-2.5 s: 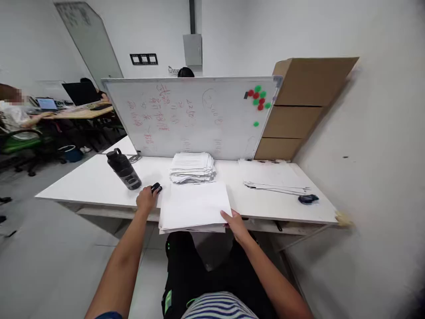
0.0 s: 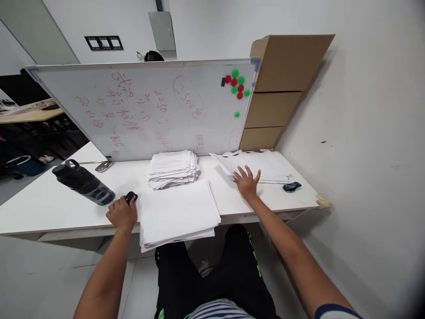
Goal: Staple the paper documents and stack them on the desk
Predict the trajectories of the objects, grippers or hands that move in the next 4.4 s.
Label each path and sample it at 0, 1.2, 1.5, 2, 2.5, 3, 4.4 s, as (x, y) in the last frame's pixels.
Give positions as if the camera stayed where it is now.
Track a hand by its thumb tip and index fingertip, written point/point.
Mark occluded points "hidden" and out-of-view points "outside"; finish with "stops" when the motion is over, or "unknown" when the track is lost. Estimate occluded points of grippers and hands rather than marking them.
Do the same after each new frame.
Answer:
black stapler: (130, 198) (124, 207) (124, 207) (124, 207) (124, 207) (124, 207) (128, 200)
blank white paper set: (247, 166) (196, 191) (186, 198) (184, 195) (186, 196) (183, 196) (225, 220)
left hand: (132, 198)/(124, 197) (171, 199)/(167, 195) (160, 204)/(157, 199) (162, 204)/(160, 201) (164, 205)/(162, 201) (161, 203)/(158, 198) (133, 201)/(126, 201)
right hand: (234, 177)/(230, 174) (238, 187)/(232, 182) (221, 190)/(219, 185) (216, 192)/(215, 187) (219, 196)/(217, 190) (221, 199)/(218, 197) (252, 228)/(249, 229)

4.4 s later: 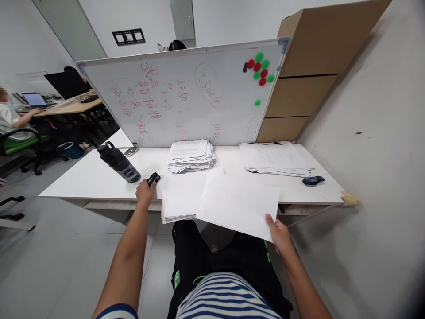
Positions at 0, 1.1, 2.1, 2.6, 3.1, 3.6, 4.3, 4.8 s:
black stapler: (153, 180) (197, 194) (204, 191) (207, 193) (206, 195) (202, 192) (194, 188) (194, 188)
blank white paper set: (239, 203) (236, 216) (231, 214) (234, 217) (234, 217) (230, 216) (246, 199) (239, 204)
left hand: (156, 182)/(150, 181) (197, 197)/(198, 190) (214, 180)/(213, 176) (215, 181)/(215, 178) (216, 182)/(215, 177) (197, 172)/(202, 172) (192, 191)/(191, 187) (193, 191)/(191, 187)
right hand: (266, 214)/(262, 216) (266, 224)/(262, 225) (265, 217)/(260, 218) (266, 217)/(263, 221) (264, 219)/(261, 220) (259, 220)/(256, 220) (280, 209)/(277, 204) (273, 213)/(270, 207)

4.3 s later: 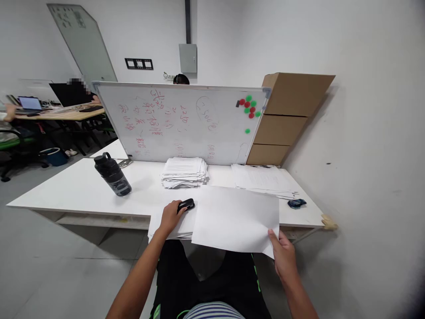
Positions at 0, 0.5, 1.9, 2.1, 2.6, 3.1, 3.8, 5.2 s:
black stapler: (186, 205) (186, 205) (140, 194) stops
blank white paper set: (236, 219) (231, 223) (193, 203) stops
left hand: (184, 207)/(183, 204) (186, 207)/(183, 204) (142, 196)/(135, 194) stops
right hand: (268, 229)/(265, 225) (262, 233)/(259, 227) (244, 185)/(253, 179) (247, 185)/(258, 179) (249, 185)/(248, 185) (251, 187)/(250, 185) (250, 187)/(252, 182) unknown

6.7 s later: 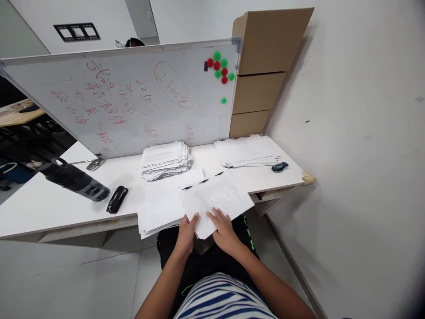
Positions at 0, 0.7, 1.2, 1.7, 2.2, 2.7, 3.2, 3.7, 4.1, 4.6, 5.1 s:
black stapler: (118, 199) (118, 199) (118, 199) (118, 199) (119, 195) (125, 199) (160, 202) (173, 196) (177, 194) (169, 195) (168, 197)
printed paper set: (216, 202) (213, 202) (179, 184) (177, 184) (215, 199) (214, 210) (208, 215) (204, 215) (206, 214) (207, 215) (209, 218)
left hand: (197, 211)/(198, 207) (191, 212)/(188, 208) (153, 192)/(146, 190) (151, 198)/(150, 200) (130, 198)/(116, 194) (124, 205)/(119, 200) (158, 209)/(159, 200) (168, 199)/(171, 192) (183, 176)/(181, 175) (187, 179)/(182, 172) (187, 179)/(182, 172)
right hand: (218, 231)/(206, 213) (241, 198)/(240, 196) (208, 183)/(208, 178) (206, 186)/(204, 181) (233, 203)/(233, 200) (234, 217)/(233, 213) (232, 219)/(230, 215) (227, 213)/(226, 209) (230, 207)/(227, 206) (226, 181)/(218, 183) (223, 172)/(212, 177)

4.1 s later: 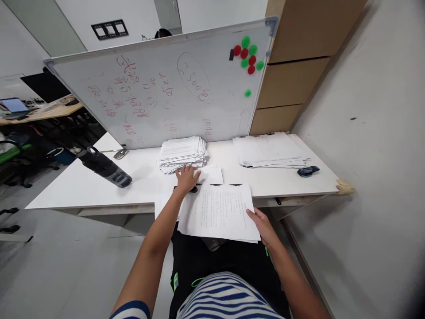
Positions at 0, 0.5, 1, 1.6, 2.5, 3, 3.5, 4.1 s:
black stapler: (191, 189) (183, 189) (182, 190) (190, 189) (131, 265) (126, 254) (195, 173) (204, 171)
printed paper set: (218, 211) (217, 203) (219, 204) (218, 214) (185, 197) stops
left hand: (198, 171)/(196, 170) (202, 174)/(197, 167) (202, 174)/(197, 167) (186, 171)/(189, 168) (135, 261)/(129, 268) (132, 251)/(124, 261) (194, 176)/(189, 172) (204, 173)/(201, 169)
right hand: (246, 209)/(242, 207) (243, 181)/(234, 182) (241, 171)/(228, 175) (245, 190)/(240, 185) (217, 189)/(220, 185) (241, 169)/(246, 164) (251, 161)/(252, 159) (254, 160)/(252, 156)

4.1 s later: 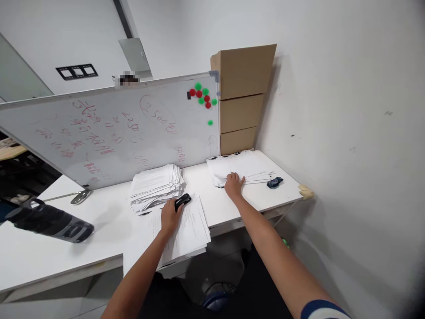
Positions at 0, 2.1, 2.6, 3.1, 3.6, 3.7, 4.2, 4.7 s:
printed paper set: (239, 167) (214, 176) (210, 219) (224, 221) (183, 212) (179, 215) (192, 215) (220, 239)
left hand: (183, 203)/(179, 199) (171, 205)/(171, 197) (201, 241)/(199, 226) (195, 242)/(202, 235) (163, 237)/(165, 231) (159, 236)/(160, 232) (167, 238)/(167, 235) (184, 234)/(182, 228)
right hand: (230, 180)/(228, 177) (220, 198)/(227, 183) (207, 257)/(200, 238) (235, 222)/(259, 206) (215, 214)/(212, 209) (213, 213)/(211, 206) (219, 222)/(218, 217) (249, 239)/(248, 236)

